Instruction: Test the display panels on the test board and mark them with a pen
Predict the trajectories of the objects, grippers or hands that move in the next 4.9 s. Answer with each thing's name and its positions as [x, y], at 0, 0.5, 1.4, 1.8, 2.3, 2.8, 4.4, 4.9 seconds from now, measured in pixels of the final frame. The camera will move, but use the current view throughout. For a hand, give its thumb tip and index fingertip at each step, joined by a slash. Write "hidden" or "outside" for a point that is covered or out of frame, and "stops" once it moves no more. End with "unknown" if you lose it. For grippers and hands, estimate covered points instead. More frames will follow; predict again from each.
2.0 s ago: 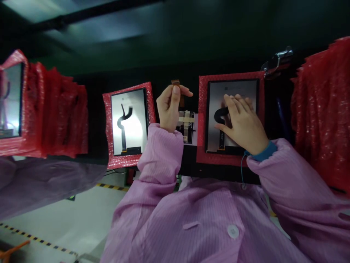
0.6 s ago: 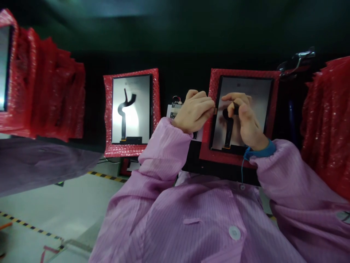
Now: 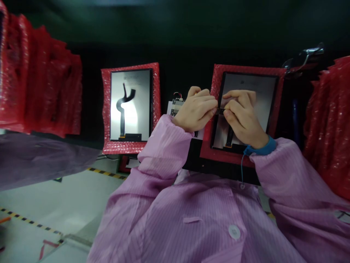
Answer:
display panel with black flex cable: [244, 114] [244, 114] [244, 114] [244, 114] [244, 114] [244, 114] [200, 105] [213, 103]
orange test ribbon cable: [215, 111] [216, 111] [210, 113] [209, 110] [201, 93] [201, 93] hidden hidden
left hand: [220, 107]/[211, 115] [220, 107]/[212, 115] [220, 113]/[212, 118] [220, 107]/[214, 110] [194, 133]/[200, 125] [193, 133]/[200, 124] [180, 96]/[185, 87] unknown
right hand: [225, 111]/[223, 116] [223, 112]/[221, 115] [221, 114]/[220, 117] [225, 113]/[220, 111] [258, 152]/[262, 139] [257, 153]/[261, 140] [229, 125]/[229, 107] [271, 154]/[318, 111]

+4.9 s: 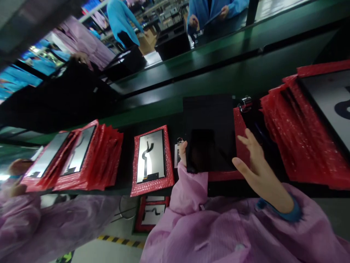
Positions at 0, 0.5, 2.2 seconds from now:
display panel with black flex cable: [200, 138] [208, 135] [213, 136]
right hand: [233, 159]/[246, 129] [211, 164]/[213, 131] [259, 113]/[256, 97]

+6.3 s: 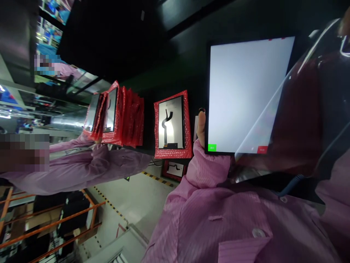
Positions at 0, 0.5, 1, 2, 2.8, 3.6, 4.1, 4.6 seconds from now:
display panel with black flex cable: hidden hidden [270, 110] [272, 117] stops
orange test ribbon cable: hidden hidden [222, 99] [222, 99] [222, 99] [232, 115] [232, 116] [223, 108]

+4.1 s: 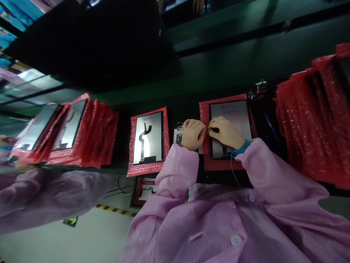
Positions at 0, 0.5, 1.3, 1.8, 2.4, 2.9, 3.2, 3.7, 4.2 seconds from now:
display panel with black flex cable: [230, 129] [230, 129] [231, 127] [231, 126] [220, 127] [166, 130] [144, 131] [148, 137] [149, 134]
red bubble wrap sleeve: [228, 132] [228, 132] [231, 134] [231, 130] [215, 138] [164, 138] [146, 138] [148, 140] [150, 139]
orange test ribbon cable: [205, 129] [197, 122] [191, 110] stops
left hand: [205, 127]/[206, 131] [195, 122]/[196, 121] [223, 159]/[220, 139] [224, 156]/[214, 137] [197, 147]/[189, 131] unknown
right hand: [208, 131]/[209, 134] [211, 123]/[211, 127] [240, 107]/[242, 104] [240, 108]/[246, 97] [239, 105]/[248, 93] [215, 121]/[217, 108] [215, 121]/[217, 110] [214, 123]/[215, 111] [239, 143]/[234, 128]

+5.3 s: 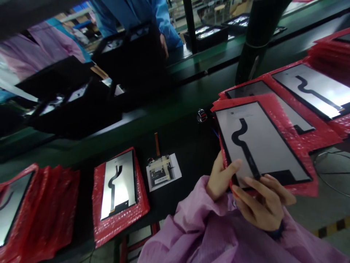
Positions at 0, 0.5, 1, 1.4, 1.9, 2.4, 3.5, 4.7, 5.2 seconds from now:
display panel with black flex cable: [257, 145] [196, 154] [196, 151] [193, 151] stops
red bubble wrap sleeve: [262, 146] [199, 156] [198, 154] stops
orange test ribbon cable: [157, 144] [157, 144] [157, 144] [157, 144] [156, 137] [148, 142] [175, 155] stops
left hand: [243, 159]/[237, 148] [189, 168]/[186, 161] [183, 170]/[181, 165] [162, 149]/[155, 145] [154, 140]/[147, 135] [150, 142]/[157, 139] [174, 155]/[175, 159] [174, 156]/[175, 160] [176, 155]/[177, 157]

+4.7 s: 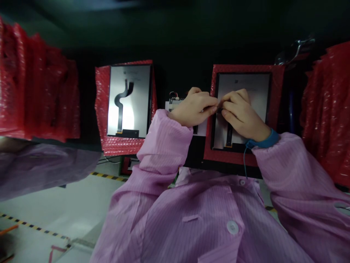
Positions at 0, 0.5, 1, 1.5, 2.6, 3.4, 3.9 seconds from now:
display panel with black flex cable: [241, 113] [241, 113] [241, 113] [241, 113] [249, 110] [194, 107] [225, 94]
orange test ribbon cable: [214, 107] [211, 108] [209, 102] [200, 90] [200, 90] hidden hidden
left hand: [214, 107]/[211, 114] [217, 108]/[215, 111] [220, 103]/[215, 102] [195, 129]/[196, 119] [218, 135]/[216, 133] [171, 94]/[176, 81] [183, 98]/[205, 92]
right hand: [221, 111]/[220, 116] [221, 111]/[218, 116] [222, 112]/[217, 109] [261, 147]/[262, 134] [283, 165]/[301, 135] [223, 133]/[223, 110] [260, 160]/outside

